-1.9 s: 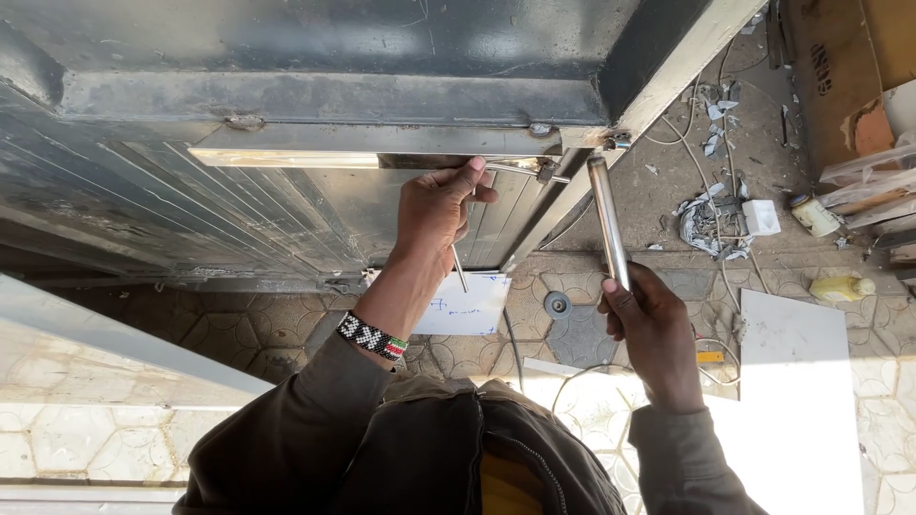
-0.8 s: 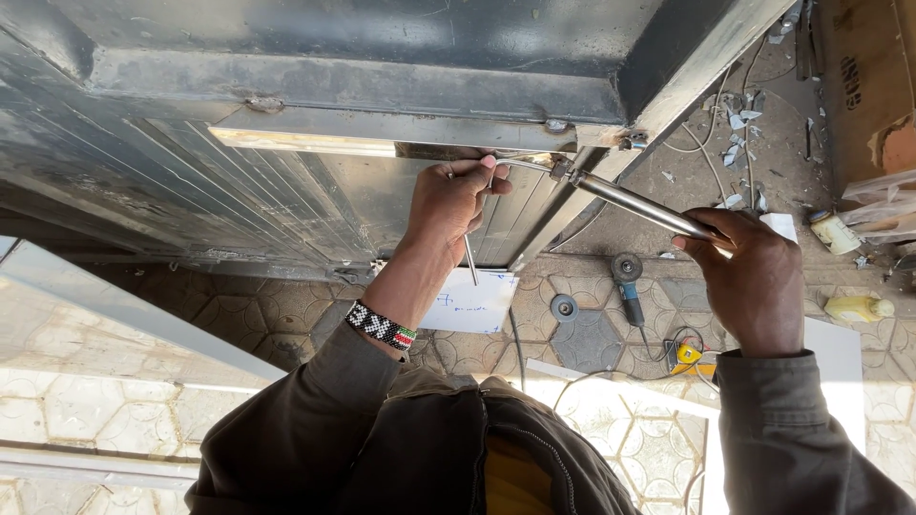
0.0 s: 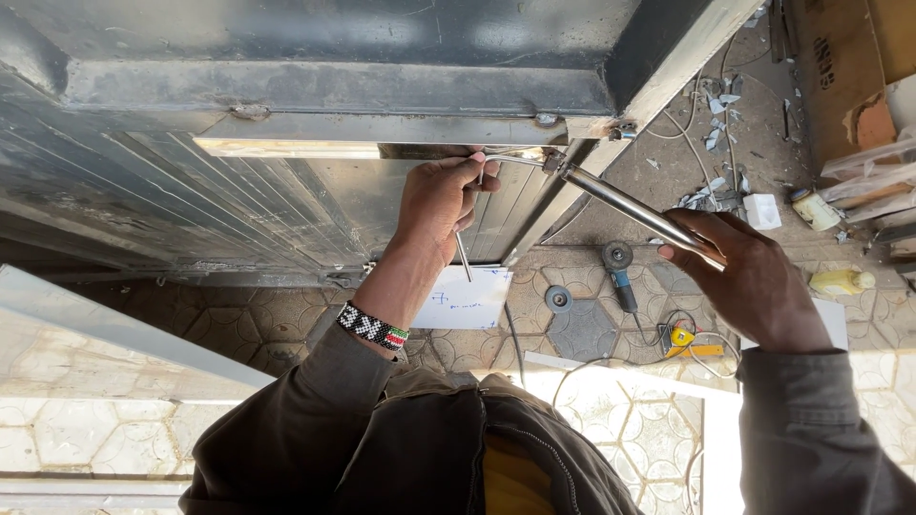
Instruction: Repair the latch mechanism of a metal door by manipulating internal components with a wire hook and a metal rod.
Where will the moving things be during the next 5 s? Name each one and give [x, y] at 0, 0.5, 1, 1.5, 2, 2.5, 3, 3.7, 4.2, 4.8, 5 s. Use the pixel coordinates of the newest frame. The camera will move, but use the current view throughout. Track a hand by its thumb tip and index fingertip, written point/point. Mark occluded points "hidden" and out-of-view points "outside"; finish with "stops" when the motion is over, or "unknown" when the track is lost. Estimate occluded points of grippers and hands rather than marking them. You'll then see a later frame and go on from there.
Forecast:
shiny steel tube: [644, 216] [636, 209] [635, 206] [636, 209] [627, 208] [589, 230] [526, 237] [493, 238] [505, 266] [562, 289] [568, 277]
bent wire hook: [511, 159] [507, 156] [501, 155] [498, 146] [493, 143] [483, 145] [476, 144] [483, 136] [504, 141] [522, 152] [522, 152]
thin straight metal rod: [462, 253] [461, 247] [449, 246] [457, 232] [448, 233] [439, 240] [427, 236] [415, 229] [434, 240] [448, 245] [449, 245]
left hand: [481, 160]/[488, 160] [480, 158]/[476, 173] [474, 158]/[470, 172] [474, 158]/[469, 160] [480, 132]/[453, 163] [474, 156]/[451, 163] [472, 152]/[449, 160] [470, 136]/[455, 153] [473, 154]/[485, 161] [490, 158]/[501, 165] [493, 158]/[502, 165]
right hand: [669, 253]/[667, 211] [663, 238]/[684, 240] [660, 232]/[678, 223] [667, 234]/[675, 230] [648, 227]/[682, 258] [597, 256]/[616, 328] [529, 260]/[508, 337] [451, 285]/[469, 307] [475, 286]/[451, 311] [546, 338]/[531, 358] [557, 327]/[544, 326]

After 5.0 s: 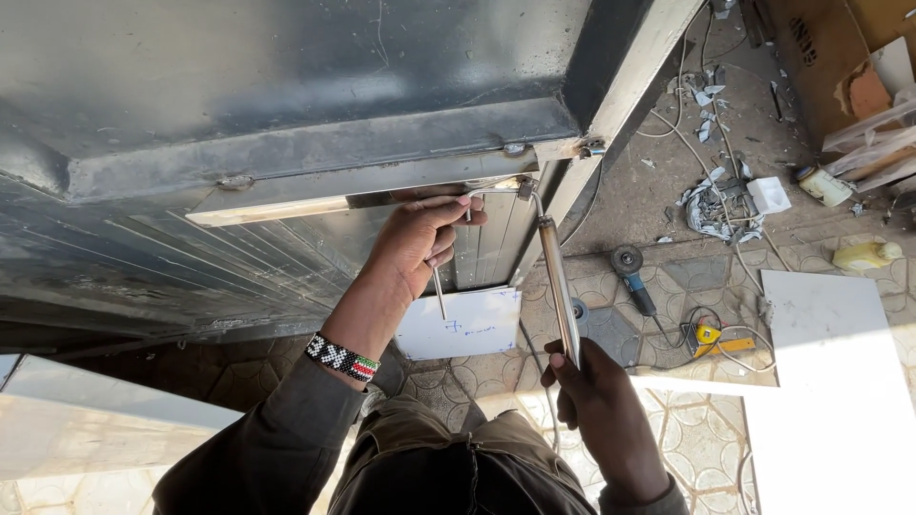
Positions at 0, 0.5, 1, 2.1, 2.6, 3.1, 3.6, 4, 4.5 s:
shiny steel tube: [561, 305] [548, 313] [544, 328] [533, 305] [508, 301] [484, 288] [455, 281] [474, 290] [604, 355]
bent wire hook: [497, 190] [493, 182] [493, 182] [486, 180] [486, 184] [480, 175] [476, 180] [486, 181] [492, 185]
thin straight metal rod: [438, 289] [431, 288] [432, 288] [430, 282] [441, 266] [431, 271] [425, 269] [425, 275] [445, 280]
left hand: [469, 200]/[479, 205] [463, 200]/[476, 204] [464, 198]/[475, 202] [461, 199]/[470, 198] [460, 190]/[459, 202] [458, 193]/[457, 198] [456, 191]/[457, 201] [456, 191]/[473, 203] [460, 188]/[451, 225]
right hand: [556, 357]/[544, 358] [538, 350]/[526, 384] [533, 359]/[514, 379] [519, 331]/[501, 344] [505, 312]/[474, 331] [479, 298]/[454, 324] [447, 286]/[419, 310] [466, 293]/[437, 321] [592, 357]/[571, 390]

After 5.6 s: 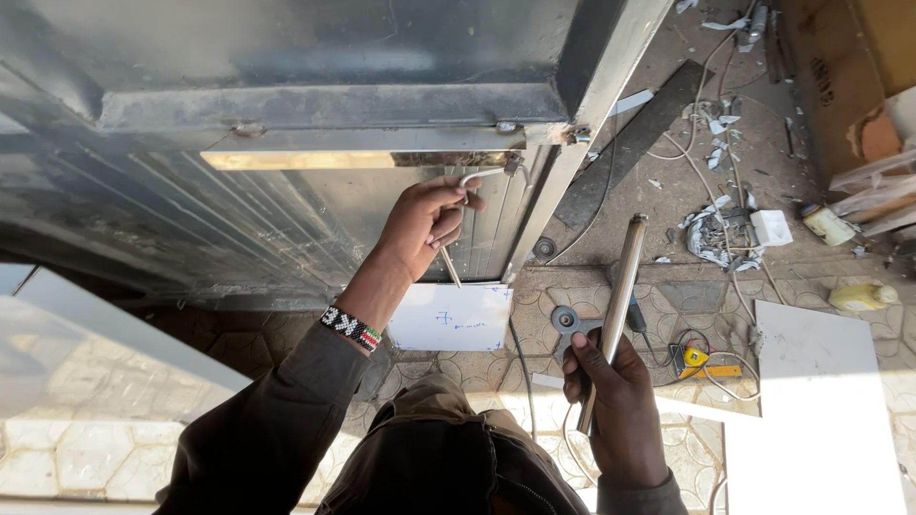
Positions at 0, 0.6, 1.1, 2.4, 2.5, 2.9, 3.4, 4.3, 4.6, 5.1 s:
shiny steel tube: [614, 322] [565, 227] [560, 239] [637, 232] [626, 223] [595, 208] [589, 205] [603, 220] [603, 224] [622, 214]
bent wire hook: [487, 173] [471, 207] [446, 166] [463, 185] [467, 182] [495, 194] [510, 203] [494, 197] [490, 201] [534, 236]
thin straight metal rod: [448, 263] [486, 298] [493, 289] [593, 312] [585, 302] [572, 249] [562, 258] [576, 275] [573, 277] [568, 274]
left hand: [460, 197]/[482, 186] [478, 218]/[487, 202] [449, 186]/[477, 168] [457, 171]/[458, 199] [459, 170]/[466, 193] [483, 178]/[496, 171] [506, 188]/[508, 162] [480, 194]/[479, 179] [476, 201]/[476, 183] [556, 244]/[563, 238]
right hand: [578, 339]/[582, 353] [508, 253]/[524, 258] [484, 284]/[498, 284] [585, 278]/[593, 271] [576, 269]/[589, 247] [561, 235]/[560, 236] [545, 231]/[552, 225] [560, 251]/[562, 238] [561, 260]/[568, 247] [567, 232]/[579, 233]

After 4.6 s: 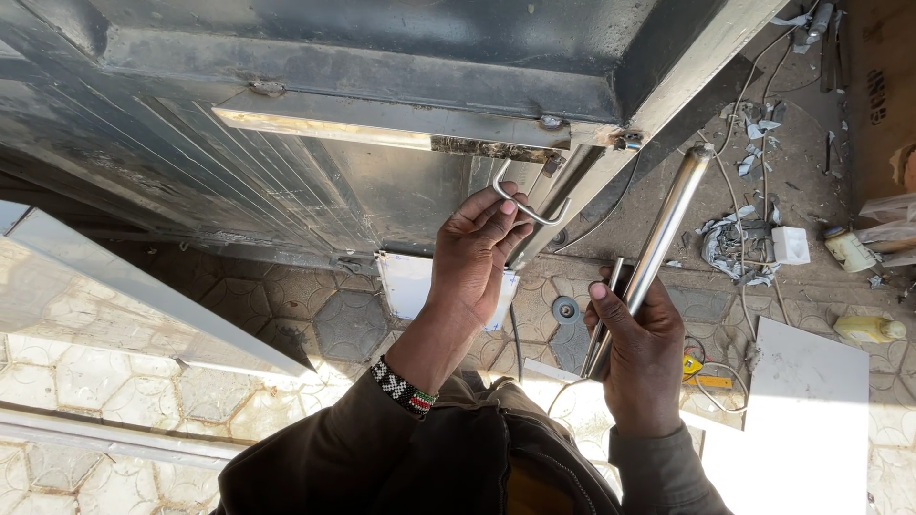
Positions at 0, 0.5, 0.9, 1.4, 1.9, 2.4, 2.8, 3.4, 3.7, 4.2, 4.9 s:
shiny steel tube: [650, 257] [675, 254] [665, 265] [646, 267] [655, 261] [654, 254] [643, 250] [629, 243] [595, 269] [588, 268] [618, 218]
bent wire hook: [527, 210] [571, 261] [560, 243] [515, 186] [529, 181] [529, 176] [528, 180] [526, 187] [521, 179] [525, 177] [531, 175]
thin straight metal rod: [605, 309] [603, 308] [578, 308] [579, 311] [590, 316] [593, 308] [587, 305] [581, 302] [587, 349] [588, 351] hidden
left hand: [512, 209]/[514, 188] [594, 273]/[604, 269] [572, 256]/[583, 251] [512, 198]/[526, 197] [523, 185]/[533, 186] [522, 179]/[529, 185] [517, 189]/[533, 182] [522, 200]/[532, 190] [517, 184]/[527, 179] stops
right hand: [596, 289]/[605, 275] [610, 264]/[622, 266] [607, 265]/[616, 271] [588, 273]/[594, 272] [601, 278]/[600, 280] [606, 266]/[607, 270] [594, 267]/[597, 276] [582, 258]/[584, 267] [567, 303]/[566, 308] [563, 303]/[563, 311] [629, 238]/[651, 248]

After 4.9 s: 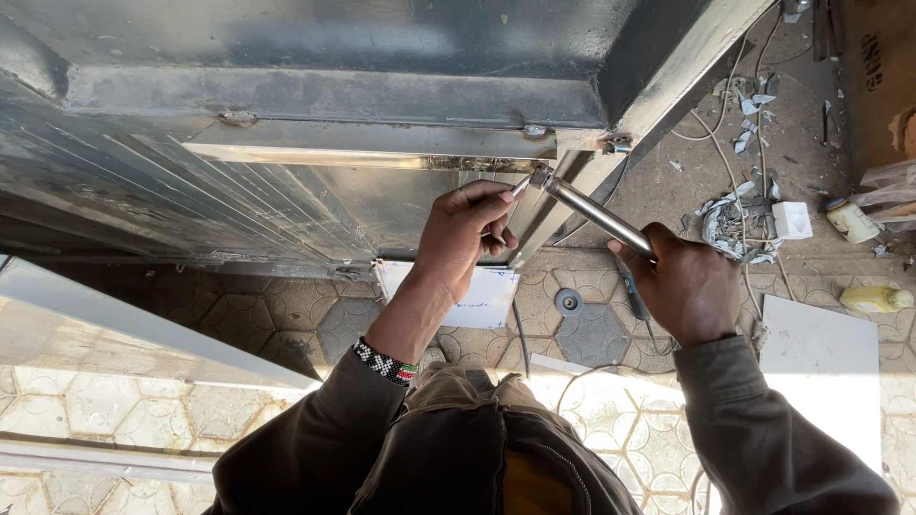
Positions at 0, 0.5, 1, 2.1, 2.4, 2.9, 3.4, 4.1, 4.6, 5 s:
shiny steel tube: [613, 225] [619, 201] [616, 177] [612, 172] [606, 171] [614, 172] [649, 302] [721, 272] [739, 266] [765, 280]
bent wire hook: [518, 190] [528, 182] [539, 183] [543, 186] [545, 177] [544, 190] [525, 222] [582, 261] [624, 280] [629, 300]
thin straight metal rod: hidden hidden hidden hidden hidden hidden hidden [684, 380] [689, 368] [708, 335]
left hand: [508, 201]/[519, 195] [523, 198]/[528, 202] [539, 191]/[560, 192] [542, 196]/[551, 205] [544, 191]/[557, 199] [536, 198]/[554, 197] [526, 228]/[540, 212] [587, 268]/[602, 252] [634, 291]/[640, 268] [635, 306]/[645, 289]
right hand: [625, 246]/[648, 254] [639, 203]/[662, 213] [634, 171]/[652, 173] [635, 168]/[655, 162] [630, 158]/[660, 160] [664, 177]/[672, 177] [661, 332]/[671, 337] [673, 298]/[649, 296] [683, 287]/[670, 292] [725, 297]/[701, 271]

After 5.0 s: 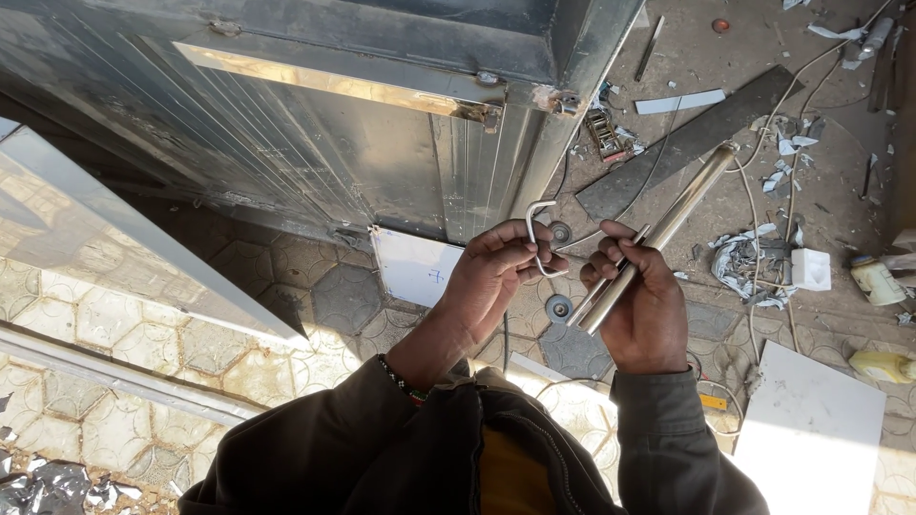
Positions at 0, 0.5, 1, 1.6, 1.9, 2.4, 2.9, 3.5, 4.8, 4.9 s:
shiny steel tube: [660, 237] [673, 267] [761, 368] [764, 473] [745, 451] [714, 397] [678, 306] [582, 236] [559, 186] [554, 189]
bent wire hook: [532, 240] [557, 264] [562, 311] [589, 306] [566, 305] [522, 304] hidden hidden hidden hidden
thin straight metal rod: [601, 286] [615, 298] [688, 390] [684, 477] [672, 461] [650, 417] [622, 313] [423, 143] [418, 98] [425, 99]
left hand: [536, 247]/[550, 233] [556, 271]/[581, 246] [558, 310]/[571, 299] [588, 304]/[599, 297] [526, 304]/[520, 304] [538, 282]/[542, 284] [597, 327]/[604, 318] [389, 132]/[407, 132] [373, 73]/[394, 95] [385, 73]/[400, 96]
right hand: [621, 250]/[605, 224] [638, 270]/[629, 252] [724, 357]/[719, 342] [722, 454]/[717, 437] [703, 432]/[699, 418] [676, 385]/[671, 371] [626, 294]/[622, 294] [548, 245]/[543, 235] [541, 221]/[549, 209] [545, 228]/[559, 213]

